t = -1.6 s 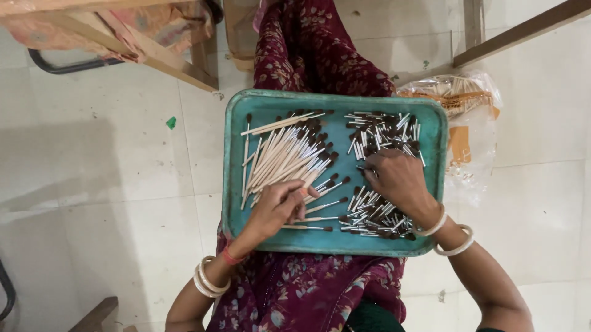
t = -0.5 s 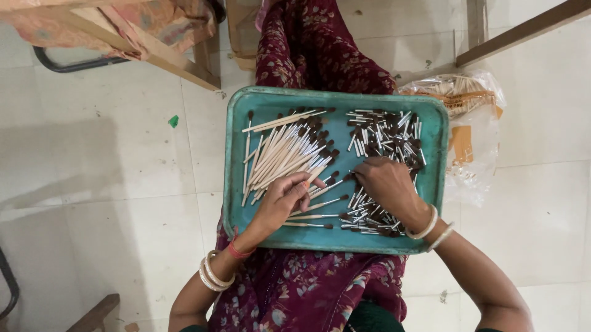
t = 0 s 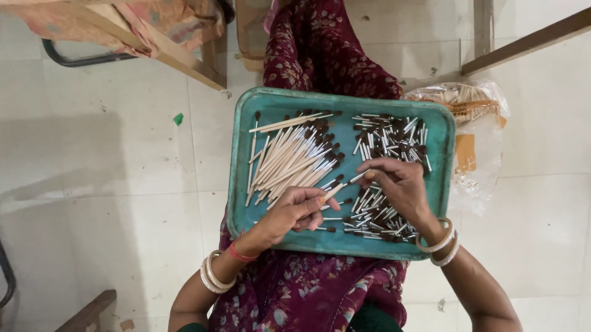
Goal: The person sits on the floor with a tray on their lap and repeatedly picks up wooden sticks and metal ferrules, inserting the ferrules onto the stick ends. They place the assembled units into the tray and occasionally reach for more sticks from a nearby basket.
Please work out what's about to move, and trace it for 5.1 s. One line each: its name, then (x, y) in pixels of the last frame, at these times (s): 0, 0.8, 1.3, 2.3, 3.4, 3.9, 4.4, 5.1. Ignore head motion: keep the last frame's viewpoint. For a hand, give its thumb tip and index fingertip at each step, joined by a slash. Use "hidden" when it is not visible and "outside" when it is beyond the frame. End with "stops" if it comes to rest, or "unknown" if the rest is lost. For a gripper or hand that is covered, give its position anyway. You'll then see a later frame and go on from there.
metal ferrule with dark bristles: (360, 175) (355, 177) (347, 182) hidden hidden hidden hidden hidden
bunch of assembled paintbrushes: (293, 159) (293, 159) (293, 159) (274, 162) (273, 168) (279, 169) (267, 140) (266, 154)
left hand: (322, 198)/(334, 208) (329, 202)/(338, 207) (324, 201)/(333, 210) (298, 197)/(292, 196) (289, 187)/(273, 134) (303, 203)/(279, 145) (280, 155)/(253, 132) (292, 167)/(264, 122)
right hand: (368, 169)/(361, 166) (354, 180)/(348, 172) (375, 179)/(354, 169) (313, 153)/(307, 148) (310, 162)/(303, 151) (333, 139)/(330, 130) (342, 141)/(337, 128) (405, 121)/(397, 106)

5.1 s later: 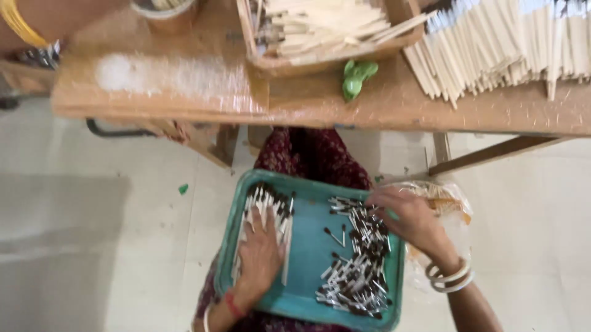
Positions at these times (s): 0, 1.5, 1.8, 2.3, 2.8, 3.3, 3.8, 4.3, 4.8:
bunch of assembled paintbrushes: (264, 231) (254, 214) stops
large bundle of wooden sticks: hidden outside (407, 64) (320, 205) (314, 196) (298, 214) stops
left hand: (285, 241)/(265, 203) (299, 245)/(294, 216) (305, 250)/(302, 222) (333, 223)/(331, 191) (326, 197)/(328, 190) (307, 209)/(312, 199) (311, 218)/(314, 209) (306, 212)/(308, 206) (309, 218)/(310, 209)
right hand: (374, 216)/(367, 203) outside (374, 92)/(385, 74) (310, 215)/(311, 194) (309, 223)/(307, 202) (321, 208)/(321, 197) (315, 210)/(314, 200) (317, 218)/(309, 211) (317, 222)/(311, 219)

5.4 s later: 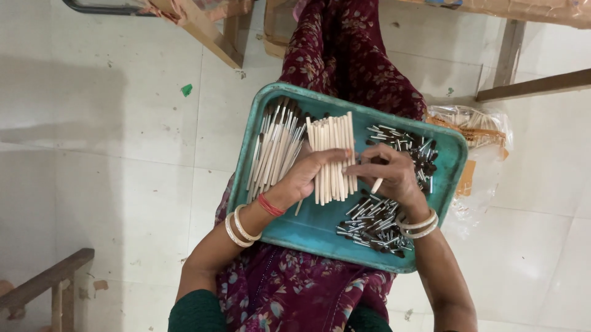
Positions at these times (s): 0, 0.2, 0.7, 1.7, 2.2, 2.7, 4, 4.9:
small bunch of wooden sticks: (380, 177) (386, 176) (388, 164) (383, 172) (389, 175) (380, 148) (395, 141) (375, 168)
left hand: (345, 156)/(349, 149) (343, 156)/(348, 146) (347, 158)/(351, 148) (347, 156)/(346, 147) (346, 159)/(350, 153) (354, 165)/(354, 153) (345, 156)/(355, 146) (344, 148)/(346, 133)
right hand: (356, 175)/(351, 169) (359, 173)/(354, 165) (376, 165)/(374, 160) (362, 176)/(357, 164) (377, 168)/(364, 167) (359, 159)/(365, 150) (387, 136)/(376, 139) (362, 171)/(353, 162)

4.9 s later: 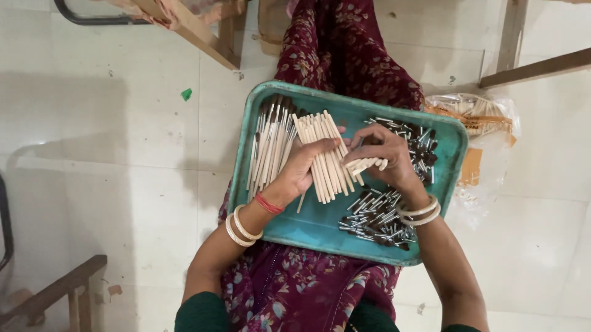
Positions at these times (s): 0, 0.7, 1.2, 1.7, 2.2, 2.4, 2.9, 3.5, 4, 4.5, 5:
large bundle of wooden sticks: (326, 156) (326, 156) (326, 158) (324, 159) (325, 157) (326, 157) (325, 160) (321, 157) (332, 167) (329, 164) (322, 157)
small bunch of wooden sticks: (369, 163) (371, 167) (374, 169) (377, 169) (424, 135) (380, 171) (371, 171) (428, 139) (386, 135) (399, 129) (365, 174)
left hand: (338, 145)/(340, 129) (337, 143)/(338, 131) (339, 146)/(344, 133) (338, 147)/(341, 140) (339, 145)/(347, 130) (339, 145)/(342, 130) (341, 146)/(343, 133) (333, 145)/(342, 128) (353, 164)/(349, 149) (343, 153)/(352, 143) (339, 145)/(341, 132)
right hand: (357, 167)/(346, 158) (357, 173)/(349, 159) (361, 171)/(351, 159) (362, 173)/(353, 158) (397, 142)/(398, 136) (355, 172)/(353, 153) (351, 172)/(344, 161) (408, 134)/(404, 136) (354, 153)/(363, 135) (384, 132)/(378, 124) (349, 175)/(343, 160)

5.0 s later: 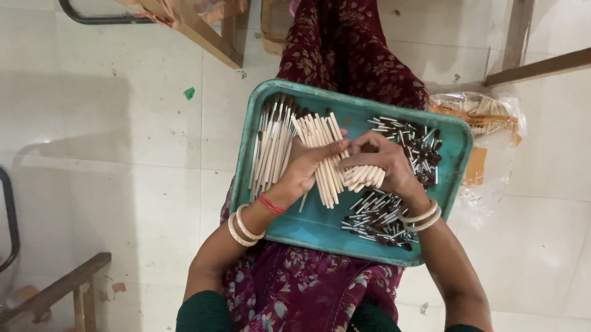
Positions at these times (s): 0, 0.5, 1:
large bundle of wooden sticks: (323, 158) (323, 161) (334, 173)
small bunch of wooden sticks: (367, 174) (430, 140) (395, 133)
left hand: (340, 146)/(342, 133) (336, 149)/(343, 131) (353, 162)/(355, 153)
right hand: (350, 176)/(344, 160) (404, 144)/(404, 142) (363, 144)/(368, 133)

